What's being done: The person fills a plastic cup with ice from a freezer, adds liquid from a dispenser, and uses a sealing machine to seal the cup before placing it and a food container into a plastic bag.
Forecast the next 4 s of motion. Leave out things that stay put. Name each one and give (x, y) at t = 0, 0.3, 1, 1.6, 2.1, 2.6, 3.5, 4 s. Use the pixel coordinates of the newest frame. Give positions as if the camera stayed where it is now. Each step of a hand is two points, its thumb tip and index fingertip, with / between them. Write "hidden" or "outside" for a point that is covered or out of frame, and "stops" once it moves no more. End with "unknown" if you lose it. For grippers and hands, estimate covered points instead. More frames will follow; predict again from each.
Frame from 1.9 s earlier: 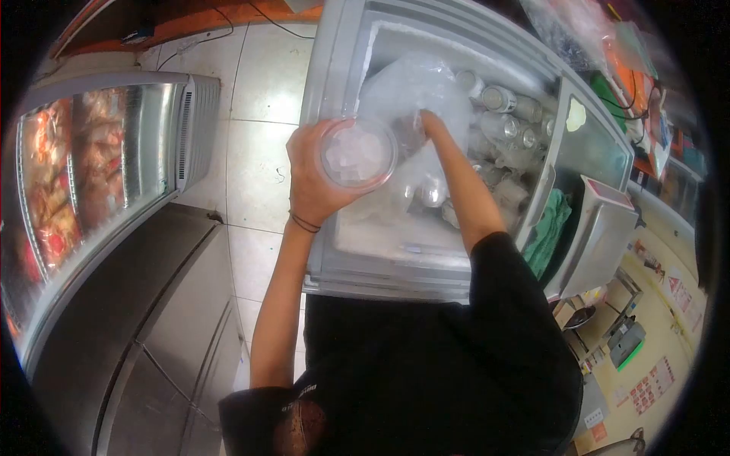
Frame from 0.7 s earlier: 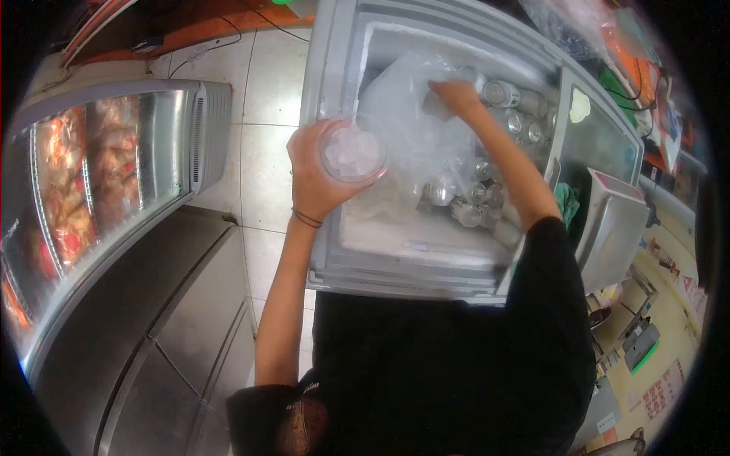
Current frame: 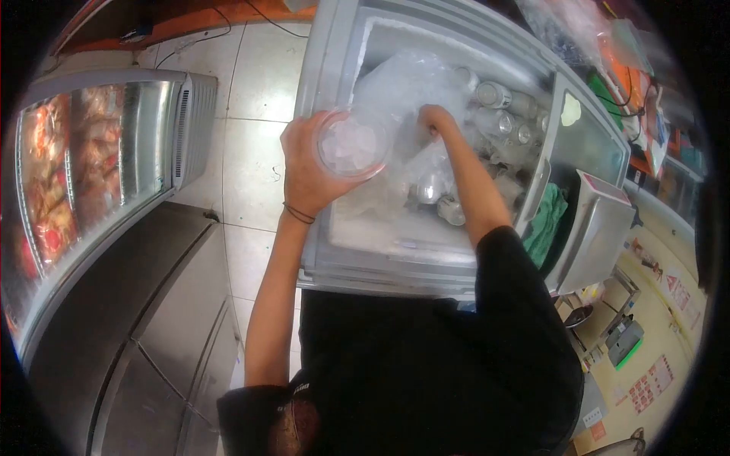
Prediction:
clear plastic drink cup: (351, 145) (353, 146) (354, 149) (351, 152) (391, 227) (260, 335) (195, 310) (182, 329)
metal ice scoop: (413, 132) (400, 100) (464, 106) (458, 103) (408, 127) (408, 127) (408, 127) hidden
sliding glass freezer lid: (582, 165) (582, 165) (582, 165) (582, 165) (579, 202) (585, 226) (577, 221) (493, 232)
left hand: (374, 163)/(342, 112) (376, 162)/(348, 113) (378, 162)/(351, 115) (386, 177)/(352, 120) (417, 241)/(380, 186) (302, 332)/(239, 313) (170, 307)/(168, 281) (210, 325)/(156, 313)
right hand: (418, 124)/(421, 127) (400, 90)/(403, 96) (483, 126)/(485, 113) (512, 125)/(514, 99) (551, 199)/(559, 202) (417, 176)/(415, 175) (525, 204)/(527, 203) (395, 171)/(397, 168)

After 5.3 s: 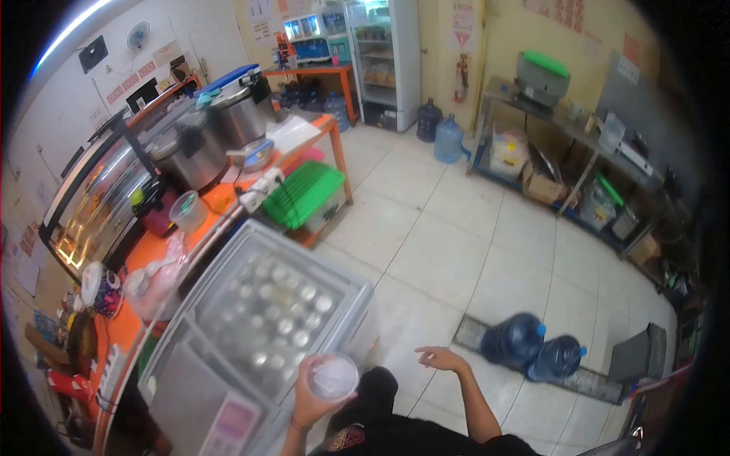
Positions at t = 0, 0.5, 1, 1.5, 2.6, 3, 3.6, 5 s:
clear plastic drink cup: (333, 377) (396, 157) (385, 95) (348, 70) (286, 60) (280, 57) (271, 58) (277, 57)
left hand: (352, 389)/(316, 352) (409, 162)/(389, 149) (395, 97)/(376, 92) (355, 70)/(342, 69) (290, 61)/(282, 60) (284, 57)/(278, 56) (274, 59)/(270, 58) (280, 58)/(277, 55)
right hand: (420, 363)/(417, 352) (485, 290)/(486, 299) (458, 168)/(462, 171) (411, 122)/(414, 125) (316, 61)/(318, 61) (316, 48)/(322, 48) (314, 41)/(318, 40) (317, 40)/(320, 39)

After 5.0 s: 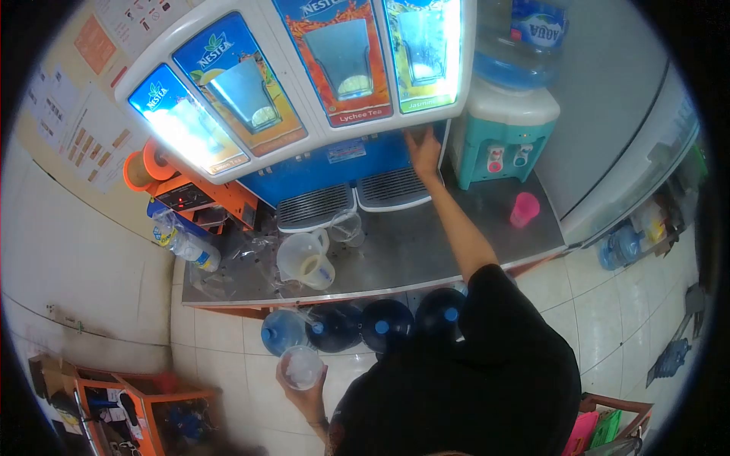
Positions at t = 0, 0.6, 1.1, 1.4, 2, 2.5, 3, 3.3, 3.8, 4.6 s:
clear plastic drink cup: (301, 368) (320, 348) (357, 276) (381, 240) (383, 243) (367, 243) (331, 289) (311, 311) (307, 317) (376, 266)
small clear measuring cup: (417, 135) (417, 135) (422, 140) (419, 195) (403, 206) (397, 199) (416, 137) (417, 137) (419, 137) (423, 188)
left hand: (327, 366)/(283, 356) (347, 348)/(303, 333) (379, 284)/(345, 260) (401, 249)/(370, 227) (402, 252)/(369, 227) (390, 250)/(355, 227) (358, 294)/(319, 271) (336, 314)/(297, 295) (332, 317)/(292, 301) (395, 274)/(362, 249)
right hand: (405, 128)/(424, 119) (406, 127)/(423, 119) (411, 142)/(430, 130) (417, 204)/(423, 180) (407, 223)/(384, 220) (400, 211)/(392, 186) (407, 132)/(424, 125) (410, 132)/(427, 124) (410, 131)/(427, 123) (423, 196)/(431, 174)

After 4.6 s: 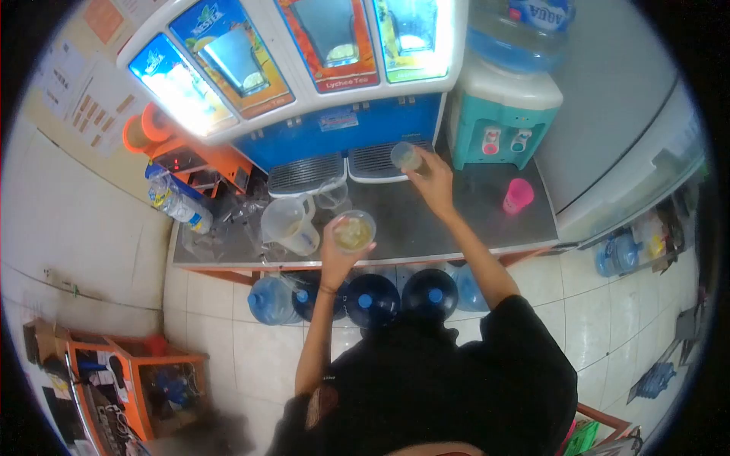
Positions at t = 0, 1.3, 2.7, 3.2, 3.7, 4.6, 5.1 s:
clear plastic drink cup: (352, 233) (354, 228) (171, 363) (150, 306) (143, 260) (140, 250) (139, 249)
small clear measuring cup: (408, 160) (381, 186) hidden hidden hidden hidden hidden
metal cup sealer tray: hidden hidden (205, 180) (198, 183) (195, 205) stops
sleeve of plastic cups with blue and yellow label: (179, 205) (179, 205) (179, 205) (179, 205) (179, 205) (168, 203) (159, 203)
strip of clear plastic film: hidden hidden (256, 233) (211, 227) (218, 254) hidden hidden
left hand: (371, 242)/(340, 215) (377, 236)/(342, 212) (186, 361)/(168, 357) (164, 307)/(150, 299) (155, 269)/(148, 251) (148, 260)/(146, 241) (148, 258)/(146, 240)
right hand: (407, 167)/(416, 145) (386, 201)/(365, 192) (227, 201)/(236, 190) (200, 197)/(203, 193) (200, 229)/(202, 227) (148, 207)/(146, 191) (142, 208)/(143, 190)

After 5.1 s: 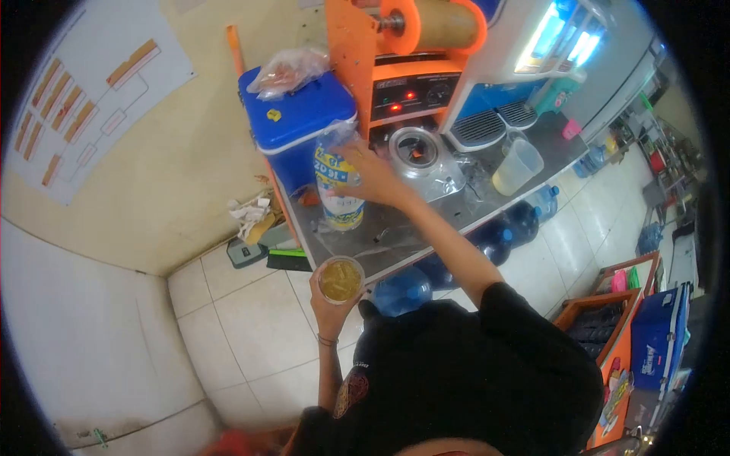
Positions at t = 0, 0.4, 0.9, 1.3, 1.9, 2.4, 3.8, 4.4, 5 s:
clear plastic drink cup: (340, 280) (397, 214) (430, 136) (419, 146) stops
sleeve of plastic cups with blue and yellow label: (339, 180) (349, 166) stops
strip of clear plastic film: hidden (447, 207) (474, 171) (452, 175) (446, 180) (423, 190) (417, 105) (431, 98) (431, 90)
left hand: (365, 287)/(327, 263) (423, 225)/(386, 192) (453, 146)/(422, 116) (436, 162)/(407, 129) (426, 161)/(407, 134) (431, 146)/(424, 127) (394, 120)/(385, 99) (438, 108)/(420, 83) (434, 87)/(416, 68)
right hand: (336, 185)/(338, 145) (454, 172)/(463, 166) (467, 115)/(461, 117) (452, 129)/(447, 131) (450, 137)/(445, 137) (449, 171)/(445, 171) (460, 93)/(454, 88) (451, 77)/(449, 76) (470, 152)/(467, 141)

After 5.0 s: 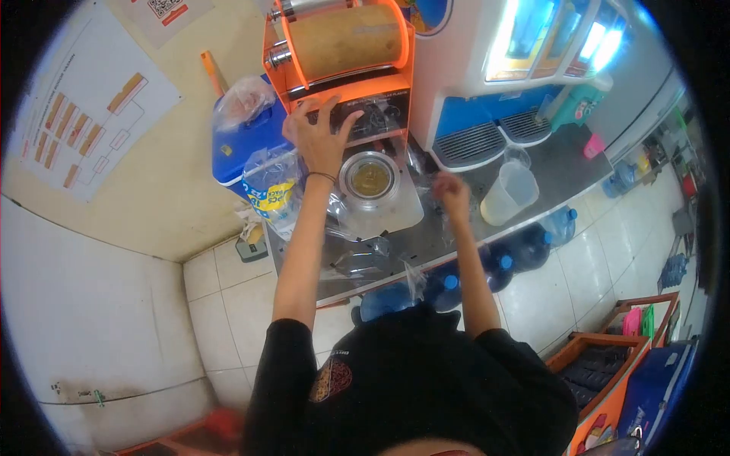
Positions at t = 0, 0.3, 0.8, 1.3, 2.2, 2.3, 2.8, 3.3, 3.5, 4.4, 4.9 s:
metal cup sealer tray: (376, 195) (376, 194) (376, 195) (375, 196) (369, 155) (369, 153) (373, 154) (370, 151) (370, 151) hidden hidden
sealer lever with black handle: hidden hidden hidden hidden hidden hidden hidden outside outside (509, 37) (482, 127)
right hand: (437, 179)/(436, 166) (397, 193)/(399, 177) (390, 188)/(392, 172) (395, 203)/(394, 187) (368, 165)/(364, 171) (365, 158)/(362, 165) (364, 153)/(360, 162) (405, 136)/(405, 146) outside (516, 16)/(507, 6) (519, 163)/(489, 147)

